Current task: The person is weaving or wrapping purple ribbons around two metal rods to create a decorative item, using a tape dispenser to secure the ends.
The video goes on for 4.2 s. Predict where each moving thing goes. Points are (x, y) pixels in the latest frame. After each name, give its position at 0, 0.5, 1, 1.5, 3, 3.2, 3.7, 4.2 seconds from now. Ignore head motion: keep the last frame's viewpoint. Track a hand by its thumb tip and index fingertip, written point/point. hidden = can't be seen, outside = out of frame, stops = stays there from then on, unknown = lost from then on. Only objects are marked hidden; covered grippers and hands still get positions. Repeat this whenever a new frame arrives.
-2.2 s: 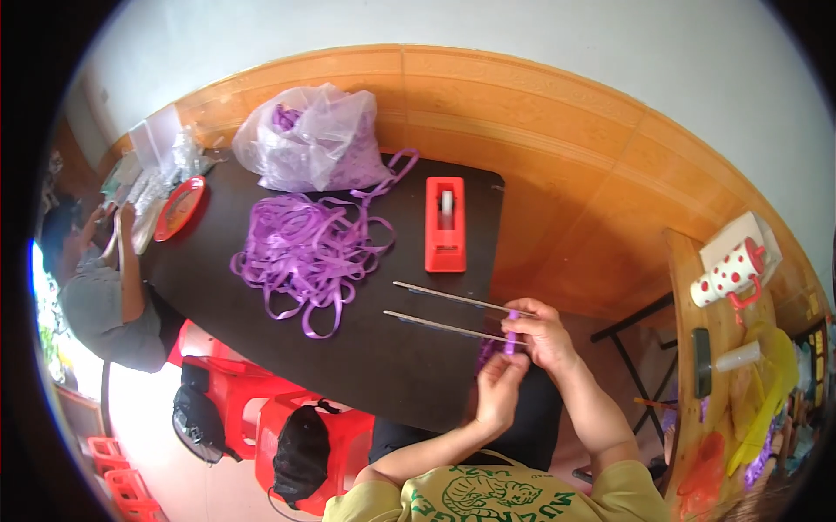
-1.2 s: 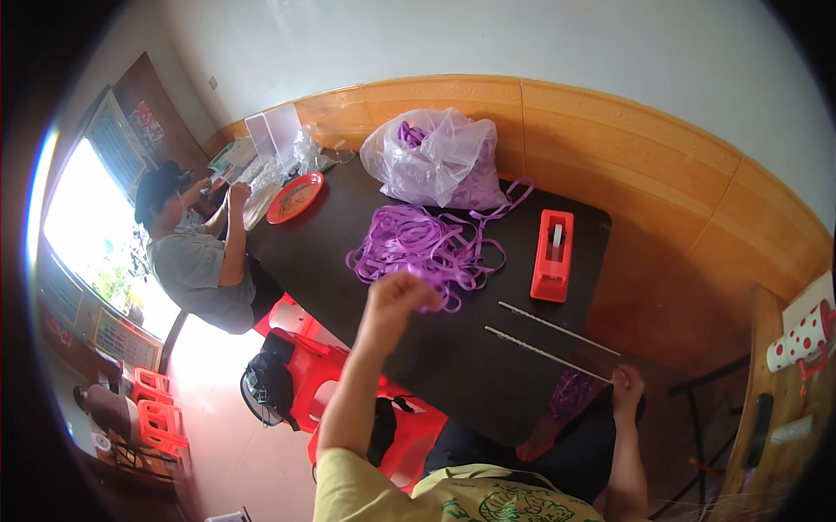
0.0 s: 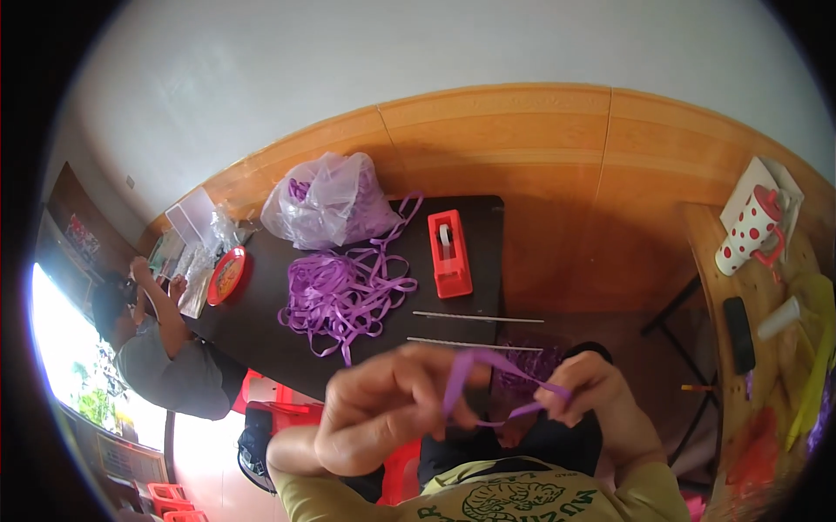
purple ribbon loop: (494, 361) (556, 389) (567, 377) (567, 360) (528, 338) (527, 339) (520, 385) (517, 385)
left hand: (433, 416)/(439, 419) (555, 415)/(546, 381) (559, 384)/(566, 382) (552, 374)/(560, 373) (527, 351)/(527, 345) (527, 352)/(531, 348) (524, 351)/(529, 348) (522, 351)/(524, 342)
right hand: (567, 414)/(555, 406) (569, 381)/(567, 384) (578, 376)/(573, 369) (578, 358)/(573, 352) (520, 373)/(512, 366) (518, 394)/(512, 394) (503, 446)/(500, 450) (499, 452)/(503, 449)

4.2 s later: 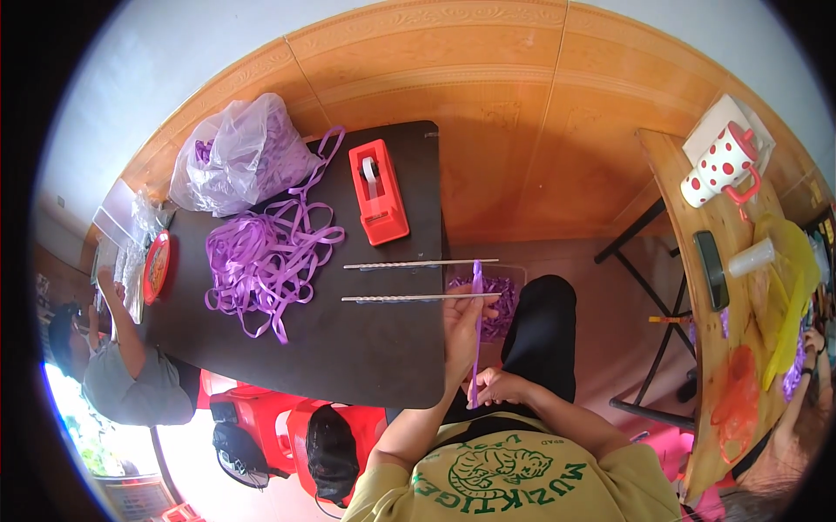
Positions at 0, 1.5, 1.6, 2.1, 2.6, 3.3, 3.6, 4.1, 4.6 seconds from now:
purple ribbon loop: (477, 333) (483, 307) (484, 307) (486, 305) (492, 339) (494, 343) (492, 344) (488, 323) (487, 319)
left hand: (477, 296)/(479, 285) (487, 314)/(492, 307) (488, 315)/(494, 308) (491, 316)/(497, 309) (490, 308)/(496, 302) (494, 323)/(501, 316) (493, 336)/(501, 334) (492, 353)/(499, 354) (491, 374)/(498, 375)
right hand: (469, 406)/(472, 402) (484, 362)/(489, 348) (485, 361)/(489, 355) (483, 366)/(487, 363) (505, 435)/(498, 425) (513, 439)/(502, 427) (511, 436)/(499, 424) (538, 378)/(537, 368) (502, 345)/(486, 331)

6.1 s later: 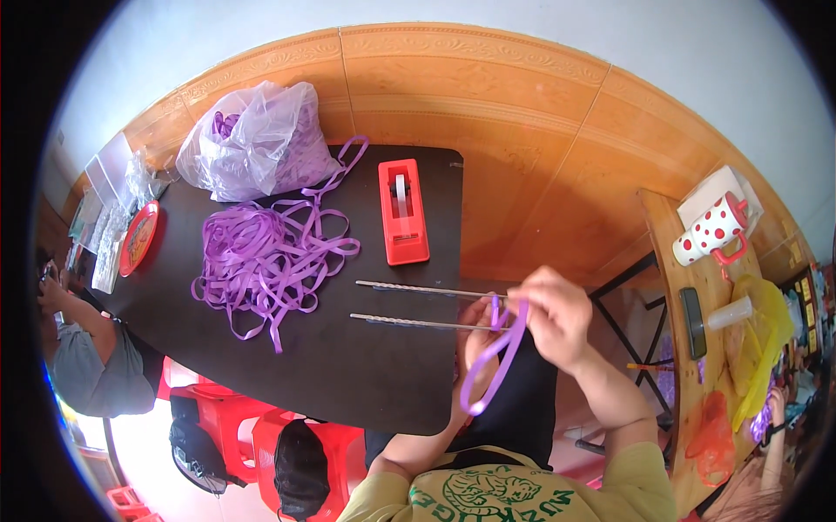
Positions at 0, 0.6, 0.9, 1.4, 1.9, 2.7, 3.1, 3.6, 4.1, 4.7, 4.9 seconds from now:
purple ribbon loop: (504, 342) (495, 281) (492, 297) (484, 316) (479, 314) (479, 313) (478, 313) (483, 338) (486, 334) (492, 339) (493, 339)
left hand: (488, 310)/(492, 298) (489, 302)/(487, 285) (495, 303)/(490, 279) (494, 304)/(497, 297) (485, 310)/(487, 297) (483, 325)/(485, 316) (485, 328)/(487, 320) (488, 333)/(491, 327) (492, 360)/(497, 360) (492, 383)/(500, 387) (490, 390)/(500, 394)
right hand: (521, 302)/(514, 296) (493, 248)/(494, 255) (485, 276)/(484, 278) (481, 314)/(484, 314) (480, 328)/(482, 326) (503, 353)/(505, 347) (478, 357)/(482, 346) (471, 418)/(468, 402) (505, 396)/(510, 376) (500, 365)/(493, 349) (493, 362)/(491, 350)

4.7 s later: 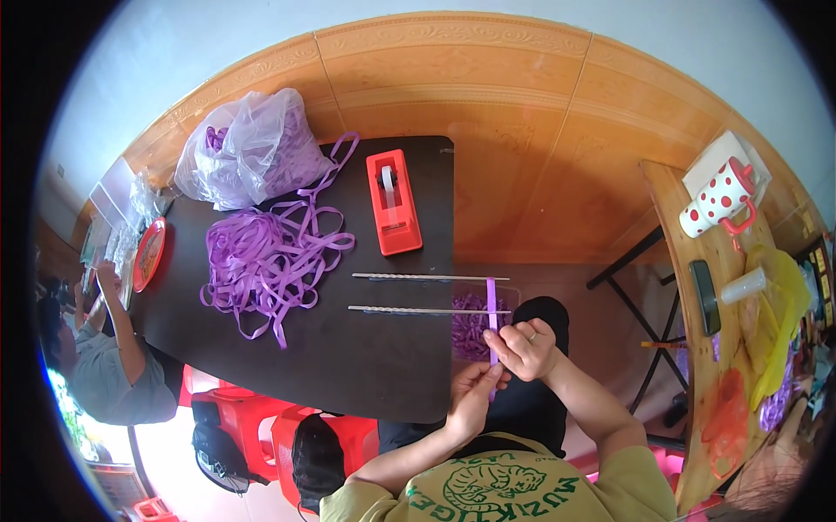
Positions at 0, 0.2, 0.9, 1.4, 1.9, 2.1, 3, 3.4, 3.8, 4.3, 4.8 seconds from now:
purple ribbon loop: (492, 322) (492, 322) (496, 271) (489, 285) (487, 302) (485, 300) (487, 298) (488, 302) stops
left hand: (496, 368)/(504, 371) (493, 374)/(504, 378) (490, 322)/(493, 311) (488, 289)/(475, 264) (487, 303)/(490, 292) (482, 316)/(485, 306) (483, 316)/(493, 311) (473, 318)/(488, 309) (464, 321)/(487, 317) stops
right hand: (501, 348)/(492, 333) (493, 346)/(489, 334) (489, 266)/(494, 265) (479, 258)/(485, 262) (485, 302)/(482, 303) (499, 314)/(499, 306) (491, 334)/(493, 327) (490, 333)/(491, 331) (492, 335)/(492, 331) (494, 337)/(496, 329) (514, 267)/(511, 260)

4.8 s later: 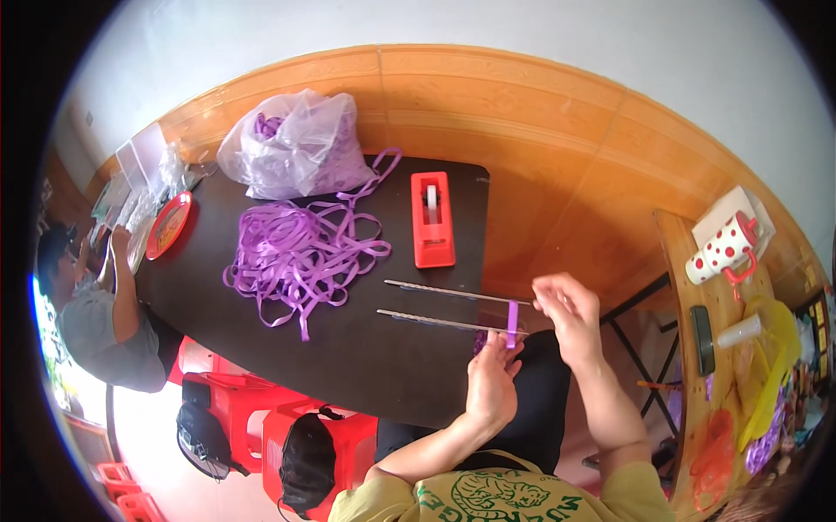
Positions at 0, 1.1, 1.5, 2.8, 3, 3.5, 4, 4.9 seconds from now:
purple ribbon loop: (512, 324) (513, 339) (513, 344) (509, 327) (508, 327) (509, 331) (510, 331) (509, 322)
left hand: (489, 333)/(509, 335) (501, 342)/(519, 331) (496, 338)/(513, 334) (491, 327)/(500, 334) (492, 327)/(500, 331) (492, 328)/(503, 329) (496, 325)/(505, 329) (501, 318)/(503, 317)
right hand: (536, 293)/(534, 286) (443, 260)/(444, 265) (447, 258)/(453, 263) (513, 320)/(523, 322) (509, 320)/(525, 319) (511, 320)/(528, 320) (498, 299)/(537, 318) (519, 301)/(532, 319)

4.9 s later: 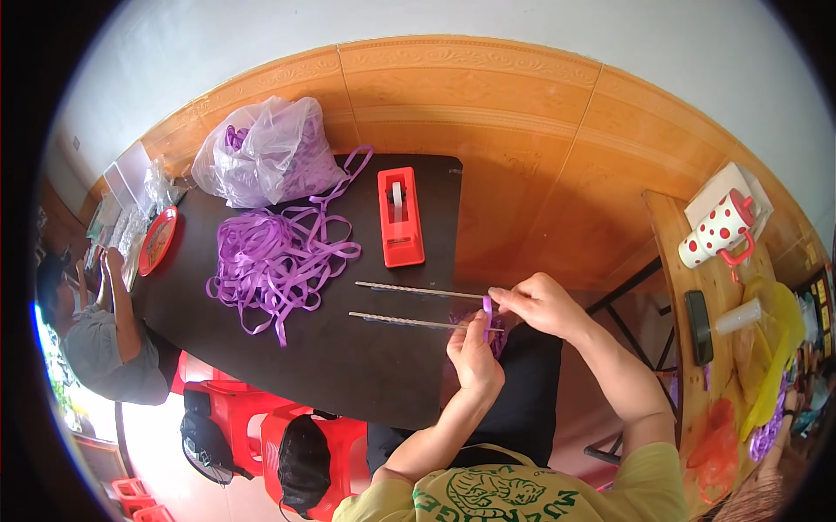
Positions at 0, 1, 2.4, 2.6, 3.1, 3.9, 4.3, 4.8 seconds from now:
right hand: (495, 295)/(512, 313) (498, 312)/(491, 311) (492, 289)/(484, 288) (507, 276)/(496, 273) (490, 306)/(488, 307) (486, 308)/(492, 307) (487, 309)/(492, 310) (501, 315)/(499, 315)

